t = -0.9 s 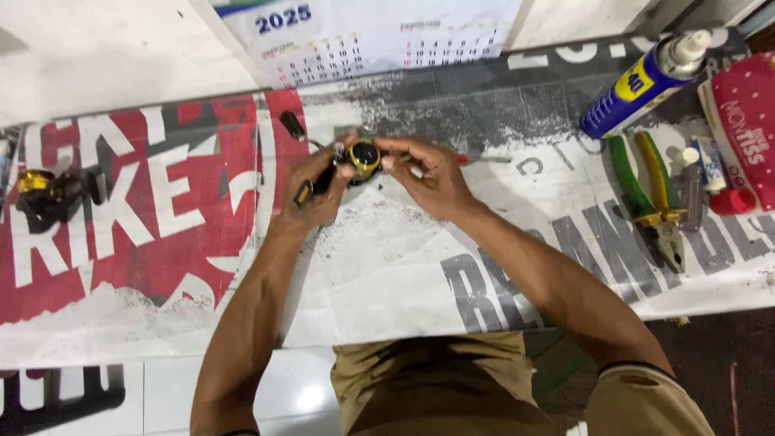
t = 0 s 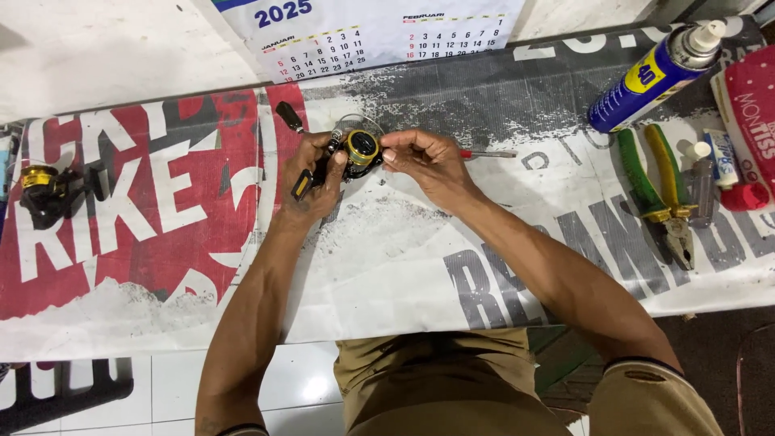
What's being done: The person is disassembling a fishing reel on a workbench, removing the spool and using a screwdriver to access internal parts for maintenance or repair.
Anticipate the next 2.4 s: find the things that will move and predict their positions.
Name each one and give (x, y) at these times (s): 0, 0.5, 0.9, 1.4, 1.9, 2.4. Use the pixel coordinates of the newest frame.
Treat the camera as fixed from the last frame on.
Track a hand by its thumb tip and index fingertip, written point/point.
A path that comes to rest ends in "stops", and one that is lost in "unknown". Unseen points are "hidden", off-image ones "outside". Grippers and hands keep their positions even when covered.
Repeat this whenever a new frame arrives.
black and gold fishing reel: (345, 157) (344, 157) (349, 156) (354, 166) stops
left hand: (339, 154)/(335, 140) (328, 153)/(331, 142) (346, 152)/(343, 144) (361, 154)/(357, 144) stops
right hand: (383, 152)/(380, 137) (385, 151)/(383, 137) (384, 153)/(381, 137) (368, 166)/(369, 147) (372, 161)/(380, 155) (376, 159)/(375, 150)

